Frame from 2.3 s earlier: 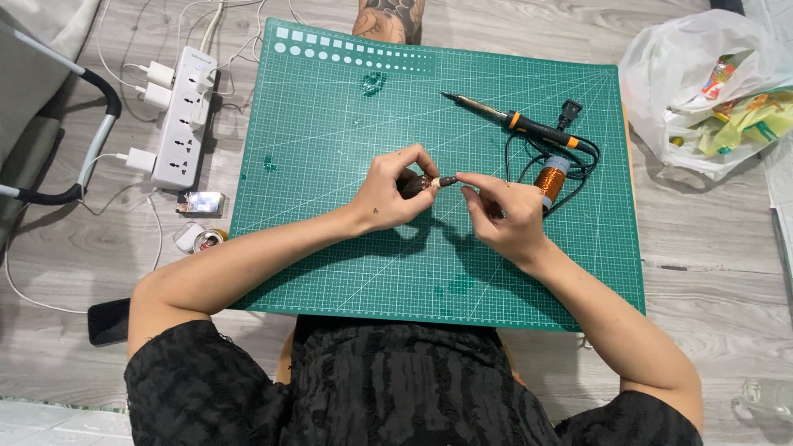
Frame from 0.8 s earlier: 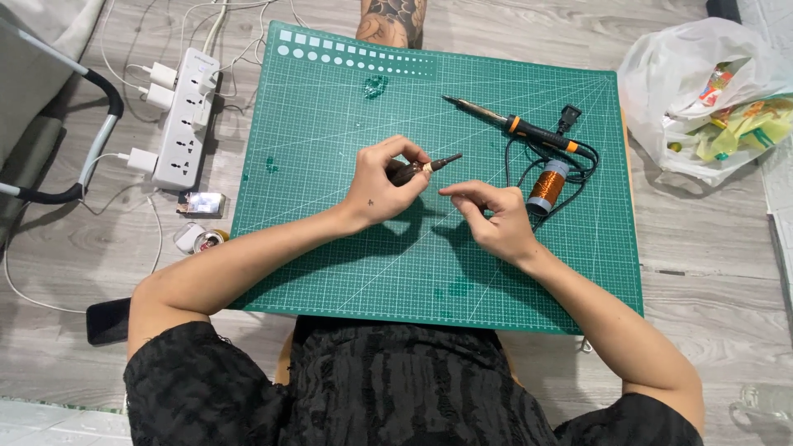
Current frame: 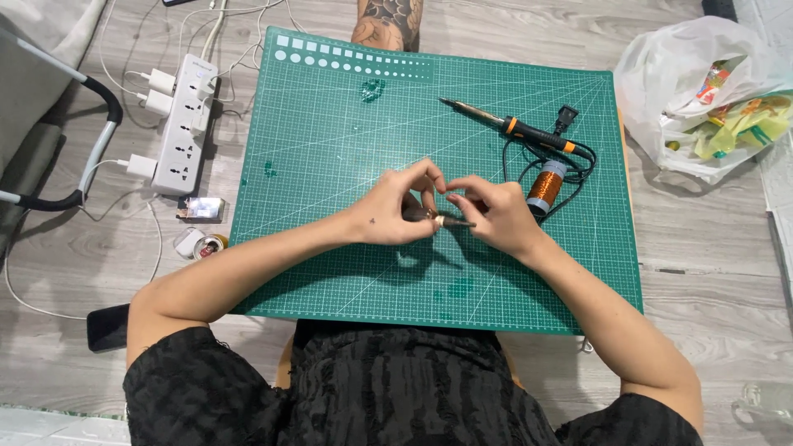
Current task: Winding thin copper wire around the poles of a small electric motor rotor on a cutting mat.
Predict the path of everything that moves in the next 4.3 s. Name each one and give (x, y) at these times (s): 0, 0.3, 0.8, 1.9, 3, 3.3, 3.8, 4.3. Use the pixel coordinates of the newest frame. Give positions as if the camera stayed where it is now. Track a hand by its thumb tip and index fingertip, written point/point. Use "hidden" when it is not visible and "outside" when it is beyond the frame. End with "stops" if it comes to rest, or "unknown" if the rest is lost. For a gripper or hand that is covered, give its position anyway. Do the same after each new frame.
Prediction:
small electric motor rotor: (430, 218) (433, 226) (424, 187) (434, 229) (428, 201) (428, 201) (431, 221) (427, 214)
left hand: (434, 222)/(444, 191) (434, 235)/(446, 195) (432, 188)/(436, 184) (438, 234)/(443, 207) (429, 194)/(433, 192) (431, 198)/(436, 195) (436, 223)/(439, 216) (432, 220)/(434, 213)
right hand: (457, 195)/(445, 188) (453, 195)/(452, 197) (455, 200)/(443, 203) (454, 202)/(445, 201) (453, 200)/(440, 201) (451, 200)/(436, 199) (449, 204)/(442, 204) (443, 211)/(442, 214)

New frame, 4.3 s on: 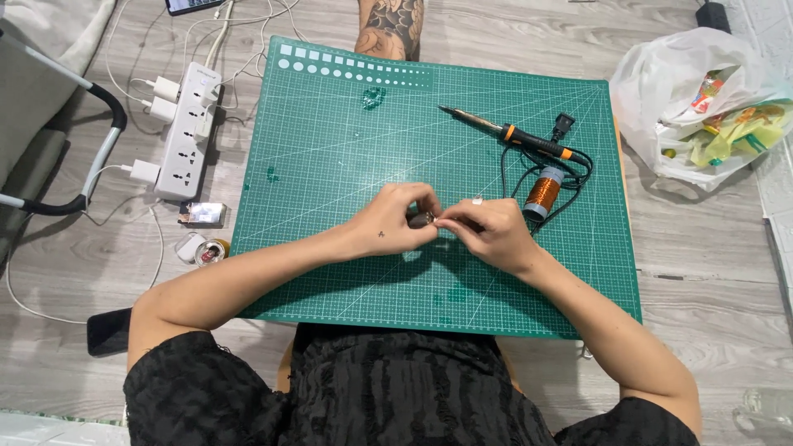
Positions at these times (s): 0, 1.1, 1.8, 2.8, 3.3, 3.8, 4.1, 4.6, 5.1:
small electric motor rotor: (426, 219) (422, 204) (418, 191) (417, 195) (416, 205) (417, 200) stops
left hand: (432, 225)/(434, 218) (425, 193)/(427, 196) (419, 182)/(422, 186) (422, 186)/(424, 188) (422, 194)/(426, 189) (419, 184)/(430, 182) (426, 189)/(429, 181) (423, 187)/(426, 191) (425, 189)/(427, 194)
right hand: (443, 216)/(441, 219) (447, 205)/(434, 205) (447, 213)/(435, 190) (442, 210)/(431, 205) (447, 215)/(436, 189) (440, 212)/(428, 189) (440, 207)/(428, 185) (439, 205)/(433, 196) (444, 204)/(427, 202)

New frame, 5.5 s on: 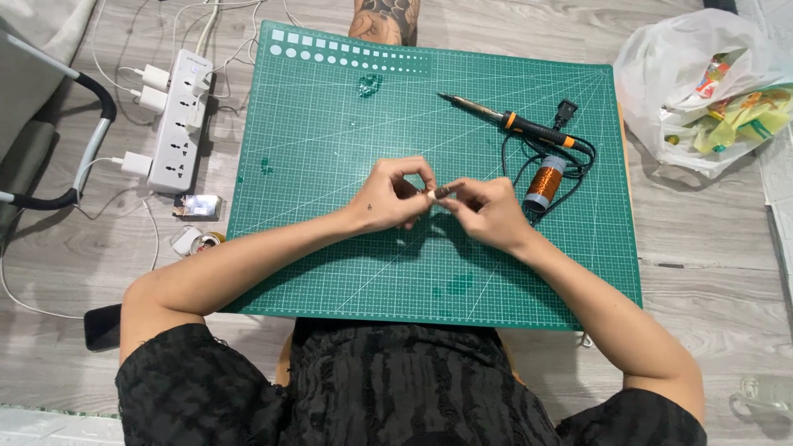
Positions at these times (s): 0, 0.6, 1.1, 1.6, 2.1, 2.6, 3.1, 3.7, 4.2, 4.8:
small electric motor rotor: (421, 196) (435, 221) (420, 189) (419, 190) (421, 194) (424, 201) (434, 225) (429, 217) (427, 200) (421, 194)
left hand: (430, 194)/(432, 196) (443, 225)/(446, 212) (425, 181)/(422, 182) (424, 178)/(422, 180) (425, 185)/(429, 178) (430, 202)/(440, 183) (440, 228)/(452, 185) (443, 223)/(440, 217) (428, 195)/(434, 195) (415, 182)/(427, 184)
right hand: (448, 198)/(436, 195) (454, 187)/(454, 188) (452, 196)/(440, 196) (453, 194)/(435, 195) (459, 196)/(437, 200) (453, 202)/(440, 197) (453, 198)/(454, 196) (444, 209)/(448, 210) (445, 201)/(444, 204) (458, 194)/(438, 199)

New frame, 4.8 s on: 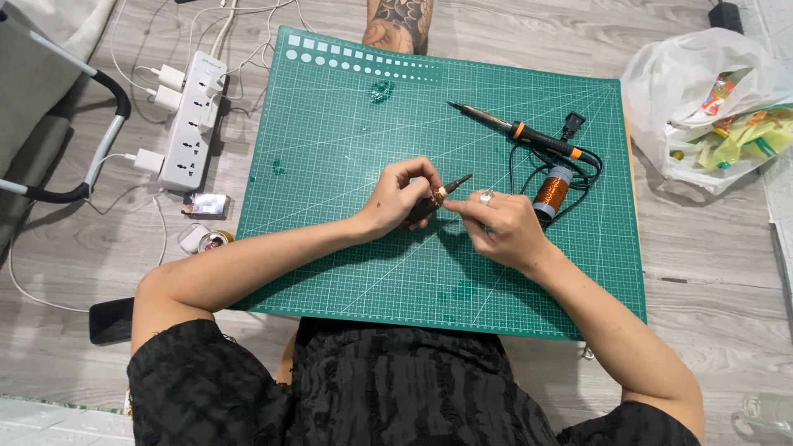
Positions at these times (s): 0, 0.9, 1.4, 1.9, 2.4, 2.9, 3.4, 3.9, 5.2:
small electric motor rotor: (431, 201) (432, 194) (432, 193) (434, 195) (435, 196) (433, 194) (437, 209) (441, 220) (434, 181)
left hand: (425, 189)/(438, 191) (438, 187)/(438, 188) (436, 186)/(435, 188) (436, 190)/(436, 191) (438, 191)/(438, 190) (438, 193)/(436, 189) (446, 219)/(443, 200) (444, 234)/(453, 202) (433, 194)/(423, 176)
right hand: (468, 202)/(448, 206) (455, 208)/(447, 215) (472, 210)/(442, 191) (466, 212)/(442, 198) (457, 213)/(448, 203) (461, 211)/(448, 198) (466, 210)/(458, 222) (463, 197)/(449, 191) (459, 199)/(455, 202)

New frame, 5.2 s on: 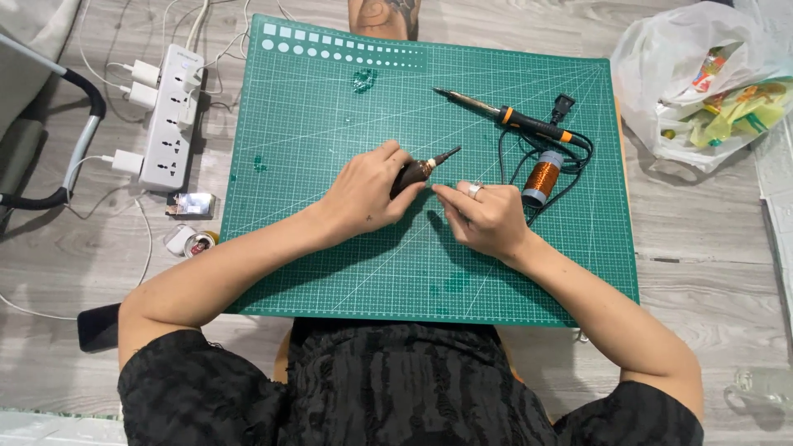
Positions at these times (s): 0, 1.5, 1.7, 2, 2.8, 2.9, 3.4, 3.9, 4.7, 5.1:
small electric motor rotor: (418, 172) (425, 163) (430, 166) (436, 191) (440, 185) (440, 192) (431, 181) (423, 159) (432, 182) (429, 170)
left hand: (417, 186)/(407, 168) (423, 177)/(420, 148) (426, 180)/(427, 151) (430, 196)/(436, 172) (436, 195)/(442, 169) (437, 199)/(443, 175) (428, 185)/(431, 163) (420, 171)/(419, 146) (427, 185)/(430, 166) (424, 176)/(425, 154)
right hand: (443, 189)/(439, 193) (450, 187)/(439, 186) (454, 186)/(443, 181) (461, 177)/(456, 176) (453, 188)/(444, 184) (455, 185)/(449, 180) (452, 184)/(448, 185) (457, 182)/(438, 178) (454, 177)/(450, 178) (456, 179)/(446, 180)

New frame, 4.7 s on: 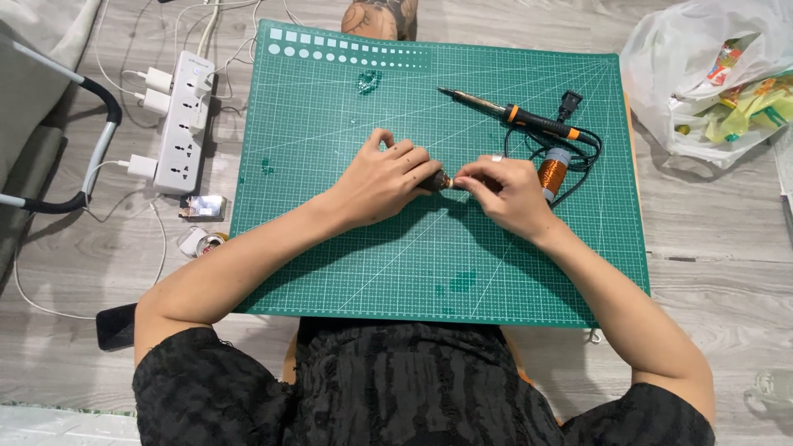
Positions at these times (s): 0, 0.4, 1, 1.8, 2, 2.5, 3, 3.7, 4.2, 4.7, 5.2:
small electric motor rotor: (437, 181) (434, 169) (432, 165) (442, 192) (442, 192) (436, 173) (430, 160) (423, 169) (426, 169) (423, 172) (418, 174)
left hand: (433, 184)/(435, 164) (429, 175)/(430, 153) (426, 173)/(428, 149) (438, 195)/(439, 176) (439, 192)/(436, 176) (434, 179)/(436, 157) (429, 169)/(444, 138) (420, 160)/(438, 155) (427, 163)/(435, 155) (423, 155)/(426, 163) (417, 161)/(421, 163)
right hand: (460, 176)/(456, 177) (461, 178)/(452, 179) (461, 179)/(447, 175) (463, 175)/(459, 172) (457, 177)/(458, 178) (456, 181)/(453, 181) (455, 183)/(446, 179) (455, 187)/(443, 180) (456, 189)/(443, 186) (453, 191)/(438, 189) (447, 193)/(436, 182)

